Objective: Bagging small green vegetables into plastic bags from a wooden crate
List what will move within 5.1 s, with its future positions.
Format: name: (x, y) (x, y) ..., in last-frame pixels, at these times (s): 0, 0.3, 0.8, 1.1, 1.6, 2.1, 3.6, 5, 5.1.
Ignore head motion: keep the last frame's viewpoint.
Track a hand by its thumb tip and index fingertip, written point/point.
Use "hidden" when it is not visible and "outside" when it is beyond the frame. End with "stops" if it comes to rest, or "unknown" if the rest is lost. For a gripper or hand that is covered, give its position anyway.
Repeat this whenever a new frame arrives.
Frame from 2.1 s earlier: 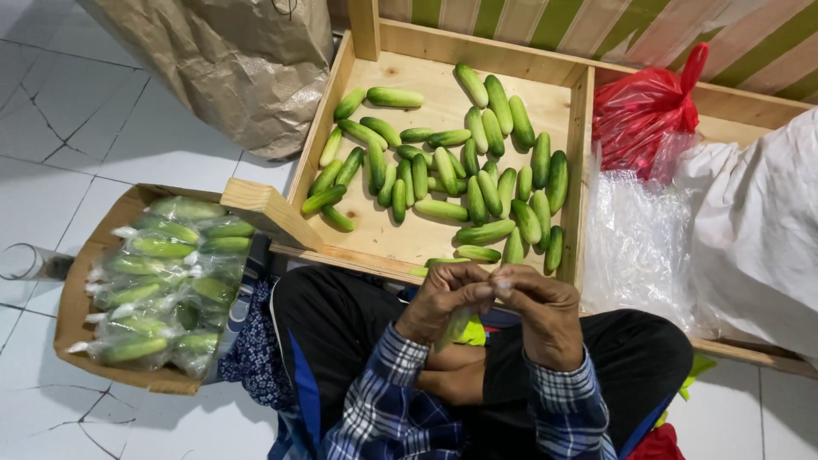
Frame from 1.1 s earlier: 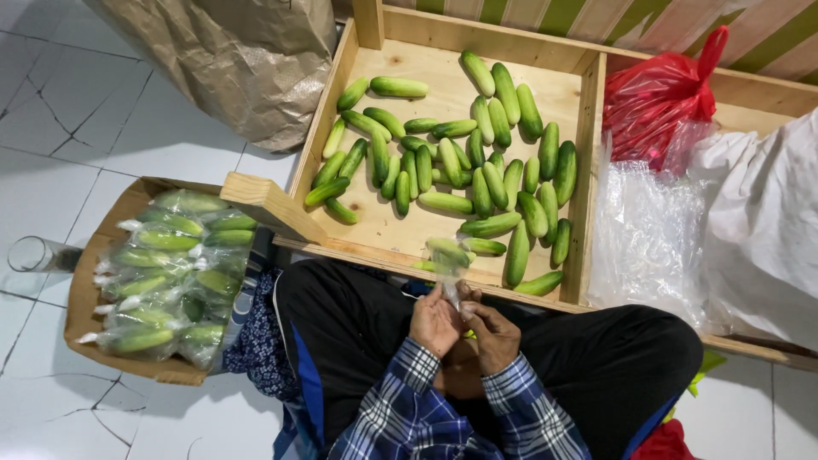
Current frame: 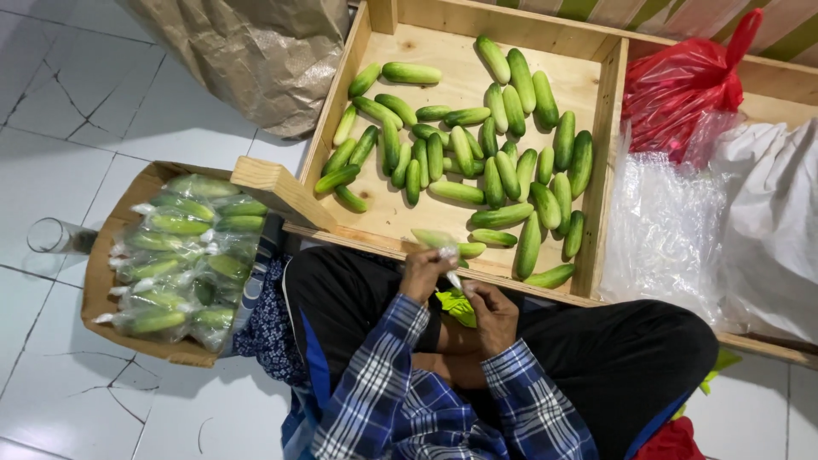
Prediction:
pale cucumber in a clear plastic bag: (438, 244) (472, 222) (468, 259) (462, 252) (457, 253) (459, 250) (463, 242) stops
left hand: (463, 260)/(458, 256) (480, 251)/(484, 250) (463, 254)/(467, 242) (458, 247)/(460, 244) (456, 245)/(451, 248) (457, 247)/(462, 239) (463, 254)/(464, 244) (458, 250)/(451, 253) (459, 250)/(452, 254)
right hand: (465, 289)/(468, 283) (483, 274)/(485, 269) (467, 249)/(466, 242) (466, 241)/(470, 235) (458, 250)/(459, 239) (459, 250)/(460, 241) (468, 248)/(466, 245) stops

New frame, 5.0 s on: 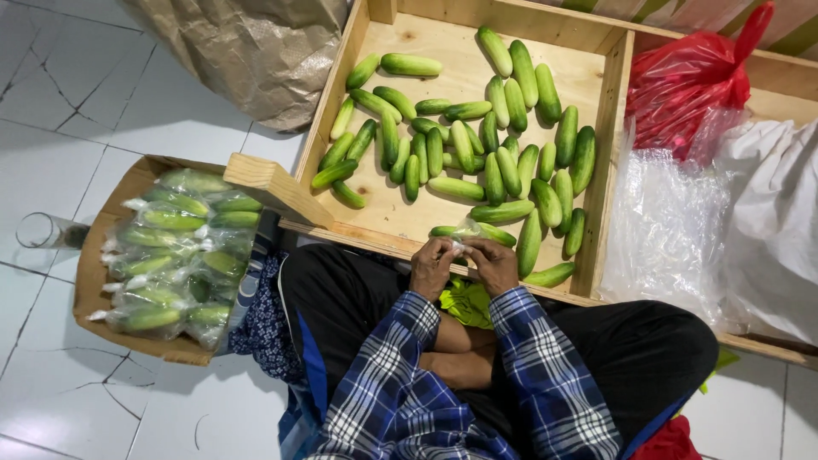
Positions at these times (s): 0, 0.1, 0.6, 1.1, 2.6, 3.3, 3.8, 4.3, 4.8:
pale cucumber in a clear plastic bag: (461, 239) (462, 239) (460, 242) (414, 251) (179, 183) (171, 182) stops
left hand: (458, 249)/(451, 252) (459, 249)/(452, 252) (457, 246)/(452, 250) (401, 248)/(397, 250) (152, 187)/(154, 188) (169, 191)/(148, 182) (249, 251)/(247, 241) (354, 212)/(357, 194) (358, 222)/(344, 187)
right hand: (461, 251)/(459, 243) (465, 247)/(463, 243) (467, 253)/(469, 229) (432, 254)/(432, 228) (218, 210)/(212, 196) (229, 218)/(210, 216) (272, 249)/(257, 247) (373, 208)/(371, 203) (346, 187)/(336, 164)

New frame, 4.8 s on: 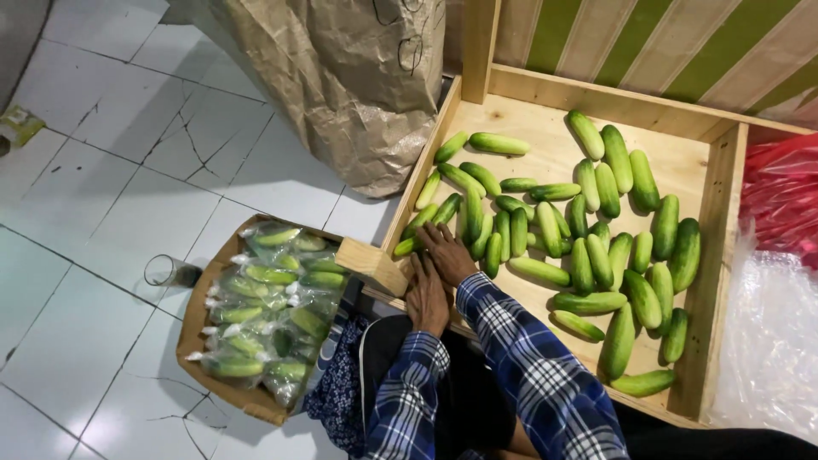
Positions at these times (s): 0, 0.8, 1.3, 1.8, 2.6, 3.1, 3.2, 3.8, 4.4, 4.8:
dark green cucumber: (412, 244) (459, 269) (536, 310) (541, 324) (527, 311) (523, 326) (528, 333) (553, 383) (561, 397) (554, 390)
short curved cucumber: (426, 270) (432, 274) (443, 289) stops
neon yellow-green cloth: (539, 395) (539, 395) (539, 395) (539, 395) (518, 388) (582, 379) (588, 382) (568, 364) (586, 362) (587, 369)
left hand: (435, 290)/(425, 255) (454, 289)/(452, 269) (536, 320)/(528, 287) (540, 331)/(526, 307) (523, 310)/(514, 295) (508, 306)/(512, 290) (512, 312)/(518, 294) (548, 351)/(556, 340) (555, 364)/(556, 357) (550, 357)/(552, 342)
right hand: (425, 252)/(418, 229) (478, 284)/(472, 260) (546, 314)/(546, 293) (554, 371)/(558, 360) (529, 406)/(533, 392) (582, 385)/(605, 365) (581, 387)/(604, 365) (563, 389)/(565, 363) (586, 388)/(587, 361) (586, 388)/(585, 363)

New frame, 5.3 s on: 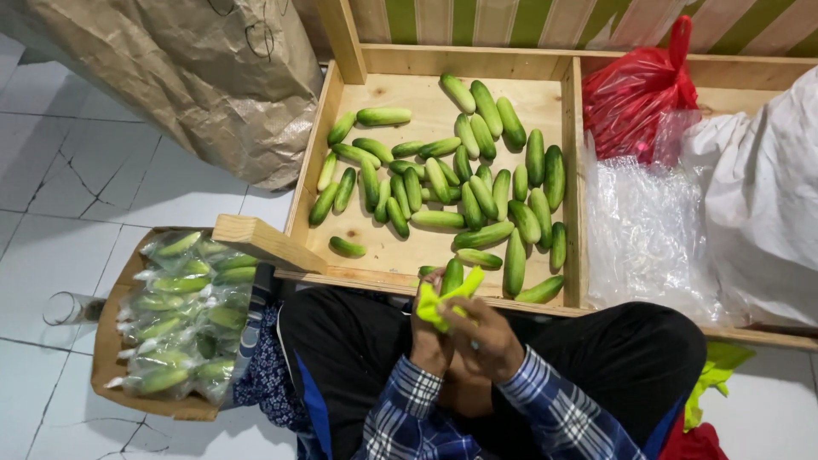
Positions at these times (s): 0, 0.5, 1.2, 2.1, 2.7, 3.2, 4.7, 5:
dark green cucumber: (451, 282) (452, 283) (455, 295) (451, 286) (441, 290) (435, 286) (557, 247) (585, 261)
neon yellow-green cloth: (441, 302) (445, 296) (454, 289) (444, 305) (470, 294) (456, 310) (456, 328) (456, 328)
left hand: (443, 280)/(451, 276) (438, 278)/(446, 268) (442, 274)/(457, 270) (445, 272)/(454, 280) (429, 270)/(446, 275) (421, 268)/(436, 274) (574, 242)/(564, 242) (608, 252)/(594, 248)
right hand: (457, 330)/(441, 310) (449, 326)/(445, 307) (464, 317)/(461, 296) (446, 333)/(437, 310) (478, 307)/(478, 281) (472, 323)/(466, 306) (608, 259)/(607, 261) (608, 244)/(617, 255)

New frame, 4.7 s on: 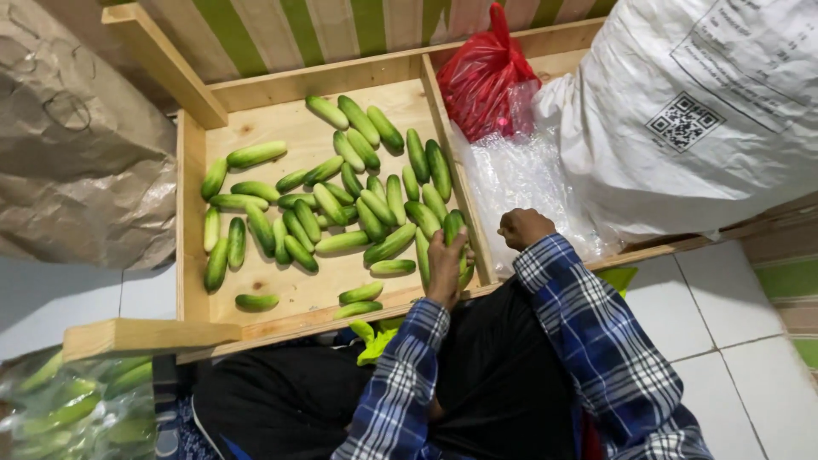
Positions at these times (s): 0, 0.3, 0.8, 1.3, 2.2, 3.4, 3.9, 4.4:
dark green cucumber: (454, 236) (484, 240) (484, 248) (468, 242) (360, 279) (417, 247) (368, 257) (364, 258)
small clear plastic bag: hidden hidden (508, 201) (502, 204) (388, 234) (352, 266) (347, 277) (352, 272)
left hand: (465, 228)/(459, 229) (499, 226)/(489, 225) (494, 239)/(487, 239) (475, 232)/(472, 230) (359, 264)/(362, 256) (335, 278)/(330, 271) (338, 278)/(338, 273) (370, 274)/(349, 246)
right hand: (503, 231)/(504, 233) (499, 218)/(510, 224) (501, 217)/(505, 213) (503, 200)/(508, 198) (416, 257)/(426, 246) (404, 264)/(403, 239) (361, 278)/(357, 251) (356, 275)/(351, 246)

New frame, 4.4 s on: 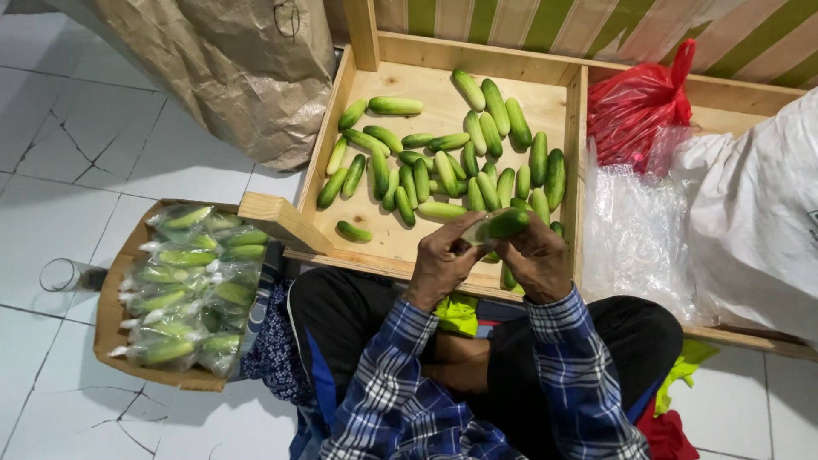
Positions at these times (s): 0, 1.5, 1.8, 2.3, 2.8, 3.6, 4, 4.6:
dark green cucumber: (497, 227) (480, 227) (478, 248) (480, 241) (486, 244) (481, 278) hidden hidden
small clear plastic bag: (481, 235) (479, 228) (481, 238) (485, 236) (487, 239) (482, 268) (499, 251) (492, 261)
left hand: (491, 244)/(487, 212) (471, 211)/(478, 207) (472, 212)/(478, 208) (491, 222)/(468, 206) (485, 224)/(478, 221) (509, 244)/(494, 231) (504, 246)/(503, 243) (489, 246)/(497, 240)
right hand: (485, 239)/(494, 212) (499, 225)/(502, 210) (504, 230)/(507, 225) (508, 224)/(510, 217) (507, 228)/(510, 217) (495, 246)/(502, 237) (504, 240)/(510, 236) (496, 252)/(501, 243)

